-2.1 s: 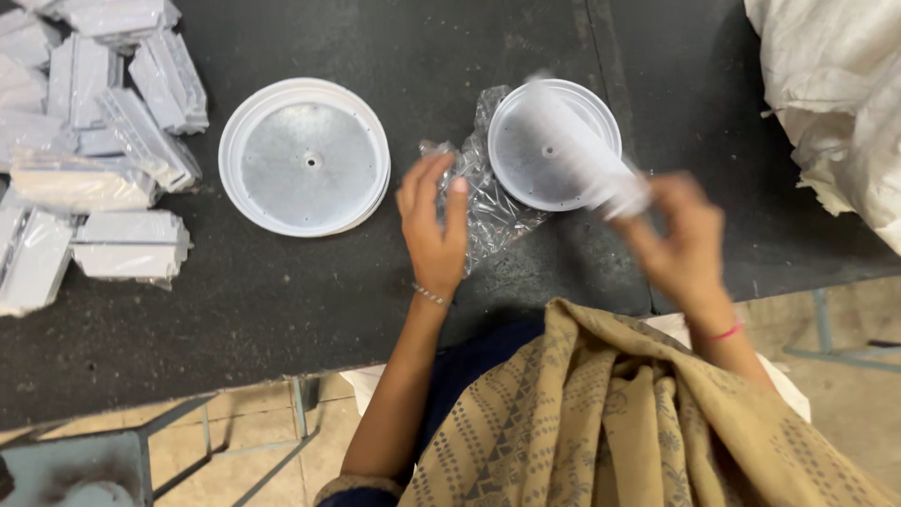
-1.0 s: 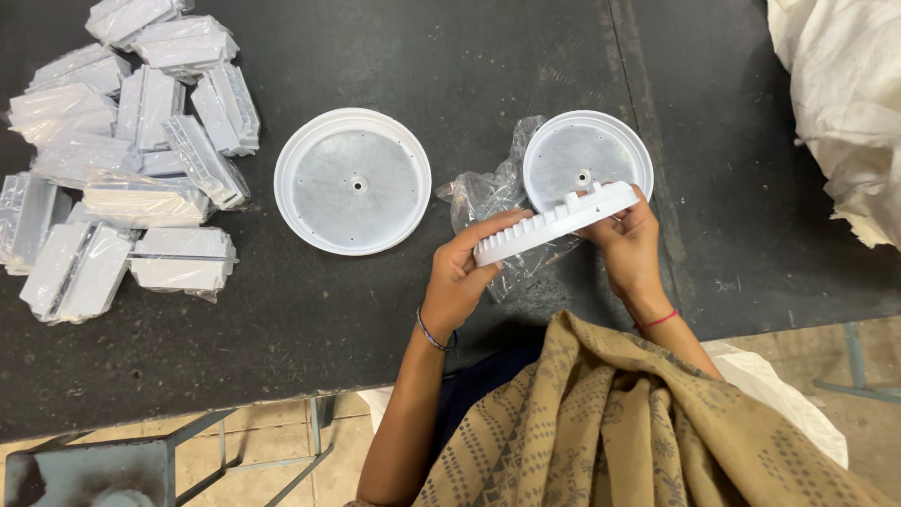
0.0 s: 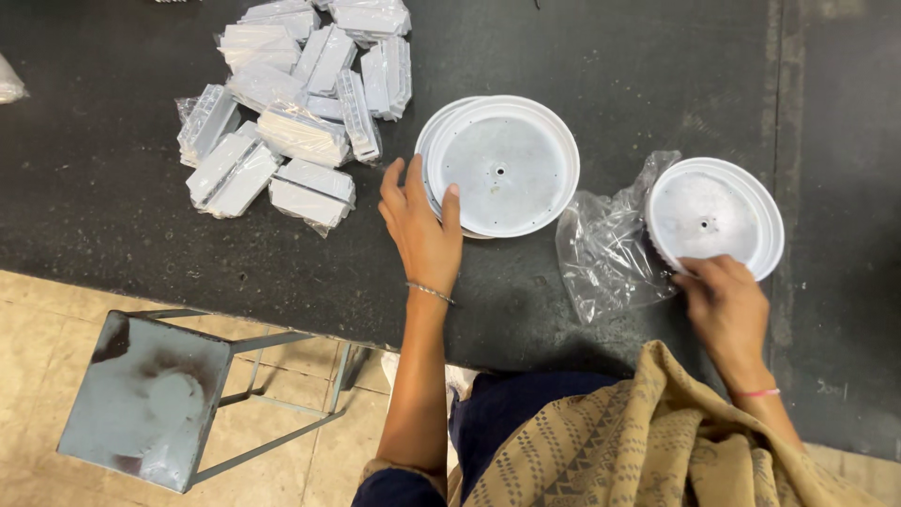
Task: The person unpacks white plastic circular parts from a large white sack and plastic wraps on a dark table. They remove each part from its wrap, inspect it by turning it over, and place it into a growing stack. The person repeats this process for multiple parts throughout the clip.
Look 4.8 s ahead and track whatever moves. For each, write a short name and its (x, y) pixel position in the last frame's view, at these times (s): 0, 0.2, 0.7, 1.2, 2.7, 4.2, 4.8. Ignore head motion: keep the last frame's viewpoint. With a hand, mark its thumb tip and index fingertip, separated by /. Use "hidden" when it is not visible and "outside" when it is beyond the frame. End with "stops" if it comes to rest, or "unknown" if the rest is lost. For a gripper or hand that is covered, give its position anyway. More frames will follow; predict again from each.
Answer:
white round plastic part: (715, 221) (729, 200) (726, 174) (617, 156) (486, 153) stops
clear plastic wrap: (611, 246) (611, 246) (609, 223) (609, 273) (742, 314) hidden hidden
left hand: (454, 191)/(419, 159) (451, 200)/(413, 168) (629, 303)/(614, 233) (619, 282)/(601, 233) (695, 283)/(717, 270) outside outside
right hand: (680, 276)/(686, 262) (736, 267)/(748, 255) (705, 260)/(699, 258) (649, 255)/(628, 238) (683, 327)/(744, 248) outside outside

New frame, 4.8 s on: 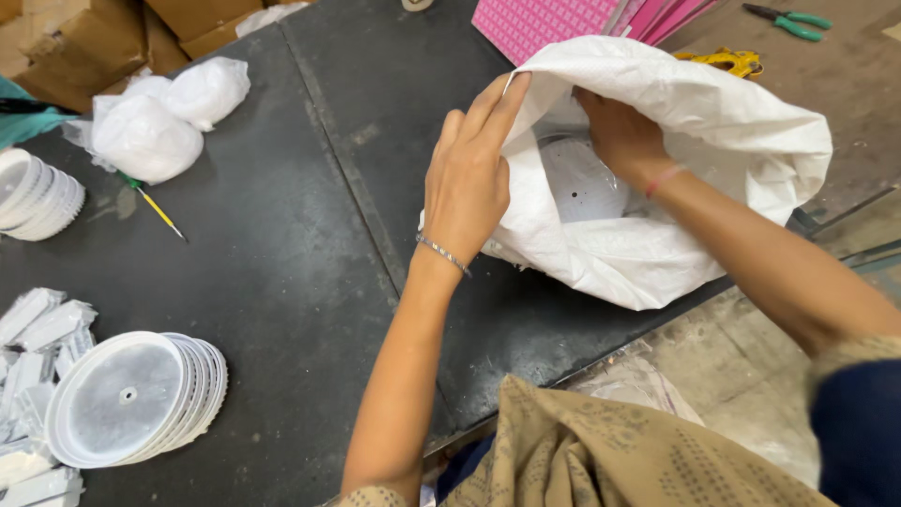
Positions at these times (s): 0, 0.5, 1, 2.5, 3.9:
white round plastic part: hidden (563, 251) (303, 364) (337, 366) (315, 335)
white round plastic part: hidden (549, 163) hidden (394, 394) (357, 367)
clear plastic wrap: hidden (558, 227) (298, 367) (339, 382) (336, 336)
large white sack: (648, 169) (499, 162) (370, 300) stops
left hand: (487, 156)/(522, 72) (448, 257)/(443, 207) (279, 384)/(252, 358) (353, 392)/(342, 357) (345, 353)/(340, 355)
right hand: (582, 115)/(564, 85) (577, 247)/(570, 215) (287, 356)/(282, 312) (402, 364)/(405, 319) (440, 369)/(437, 365)

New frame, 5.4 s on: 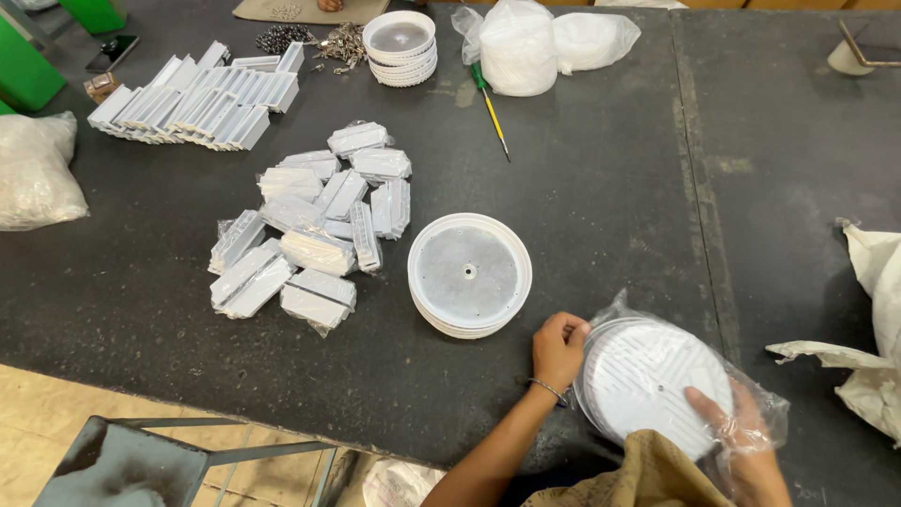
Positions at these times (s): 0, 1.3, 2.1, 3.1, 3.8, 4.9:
white round plastic part: (660, 387) (711, 354) (709, 324) (631, 338) (627, 334) (626, 332)
white round plastic part: (598, 369) (638, 332) (730, 337) stops
clear plastic wrap: (676, 383) (628, 329) (601, 346) (579, 378) (572, 367) (567, 380)
left hand: (586, 327)/(581, 328) (571, 342)/(565, 336) (569, 341)/(571, 345) (565, 333)/(567, 330) (552, 307)/(564, 325) (554, 321)/(565, 330)
right hand: (693, 398)/(707, 375) (767, 378)/(767, 374) (733, 367)/(757, 340) (702, 381)/(695, 360) (702, 364)/(695, 348) (664, 381)/(694, 343)

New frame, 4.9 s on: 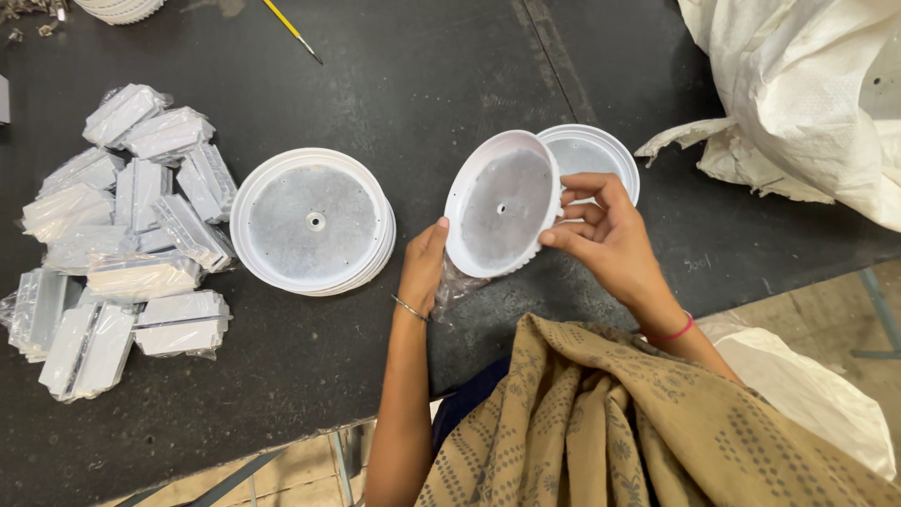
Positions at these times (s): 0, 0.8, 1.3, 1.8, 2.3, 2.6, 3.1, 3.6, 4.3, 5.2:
white round plastic part: (503, 204) (489, 167) (309, 210) stops
white round plastic part: (591, 159) (591, 159) (591, 159) (591, 159) (558, 182) (548, 161) (553, 172) (522, 216) (526, 225) (576, 192)
clear plastic wrap: (456, 286) (412, 301) (406, 322) (383, 309) (437, 284) (454, 272) (474, 283) stops
left hand: (443, 221)/(460, 223) (454, 219)/(459, 214) (481, 230)/(474, 229) (482, 227)/(478, 224) (477, 231)/(473, 229) (476, 231)/(472, 230) (477, 222)/(483, 201) (508, 240)/(493, 220) (514, 243)/(499, 223) (519, 227)/(503, 194)
right hand: (548, 237)/(564, 186) (567, 171)/(576, 144) (381, 192)/(389, 170) (532, 220)/(536, 189) (582, 241)/(569, 233) (590, 221)/(592, 204) (610, 236)/(609, 205) (618, 197)/(618, 168) (566, 238)/(580, 182) (635, 195)/(642, 166)

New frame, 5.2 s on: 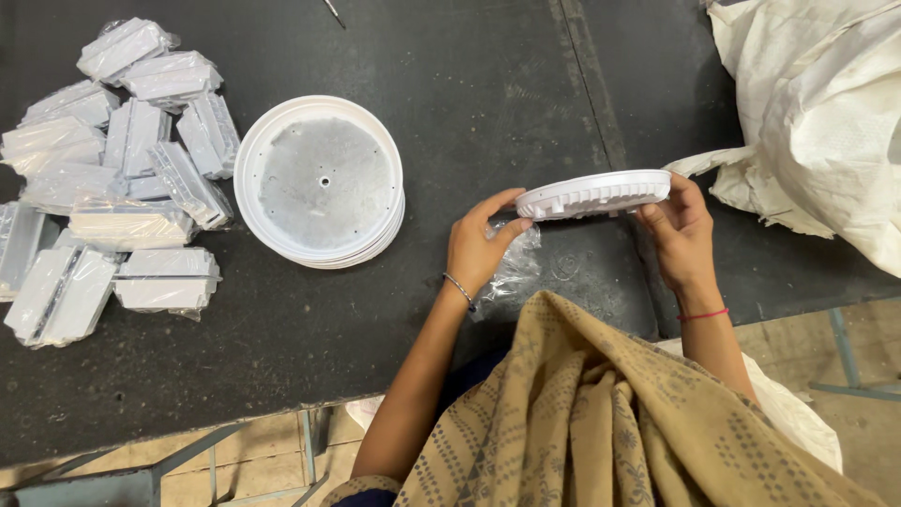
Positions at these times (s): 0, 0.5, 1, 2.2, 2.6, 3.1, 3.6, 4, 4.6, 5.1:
white round plastic part: (593, 194) (595, 199) (574, 203) (555, 200) (548, 203) (488, 172) (324, 175) (320, 167) stops
clear plastic wrap: (514, 268) (514, 268) (514, 268) (514, 268) (514, 268) (468, 293) (464, 290) (477, 291) outside outside
left hand: (529, 223)/(517, 187) (553, 225)/(541, 195) (555, 219)/(518, 175) (473, 215)/(455, 172) (468, 215)/(453, 175) (479, 222)/(473, 200) (483, 226)/(477, 220) (473, 218)/(465, 209) (712, 265)/(718, 255) (812, 242)/(825, 188)
right hand: (645, 205)/(657, 178) (634, 208)/(634, 181) (593, 223)/(577, 206) (626, 219)/(641, 217) (632, 225)/(629, 226) (567, 199)/(569, 202) (407, 191)/(394, 184) (424, 233)/(402, 210) (722, 321)/(735, 287) outside

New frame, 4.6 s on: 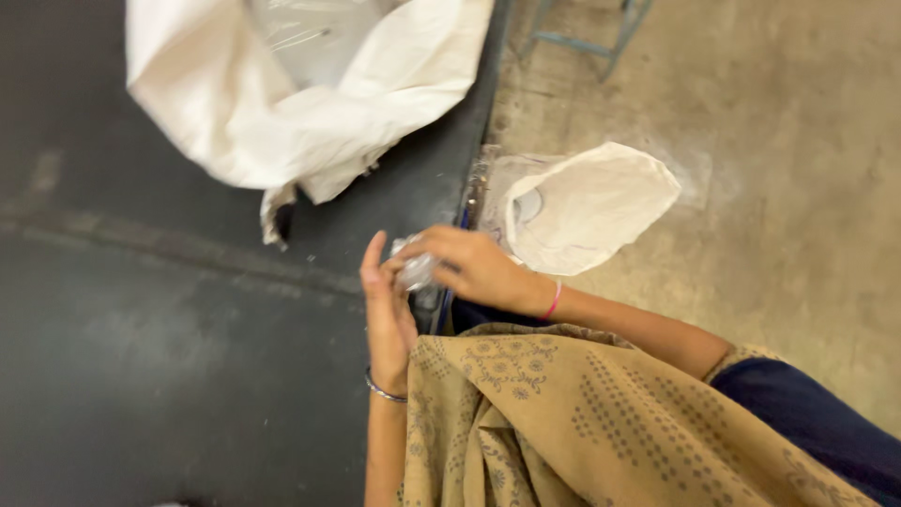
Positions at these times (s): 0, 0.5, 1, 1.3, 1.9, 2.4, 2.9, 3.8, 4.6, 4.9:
clear plastic wrap: (414, 265) (482, 79) hidden hidden hidden hidden hidden hidden hidden hidden
plastic-wrapped pair of white round parts: (313, 35) (313, 35) (313, 35) (313, 35) (318, 31) (333, 54) (224, 286) (204, 482) (201, 438) (204, 440)
large white sack: (303, 92) (303, 92) (351, 26) (345, 20) outside (369, 11) (359, 38) stops
left hand: (373, 266)/(382, 231) (373, 197)/(319, 176) (281, 114)/(192, 30) (275, 99)/outside (307, 108)/(189, 11) (303, 176)/(188, 142) (288, 310)/(251, 310) (248, 432)/(182, 437) (237, 430)/(172, 422) (227, 430)/(200, 438)
right hand: (434, 269)/(403, 254) (506, 108)/(504, 83) outside outside (287, 37)/(246, 9) (367, 76)/(321, 1) (258, 232)/(227, 185) (221, 438)/(172, 435) (214, 364)/(206, 354) (236, 333)/(244, 330)

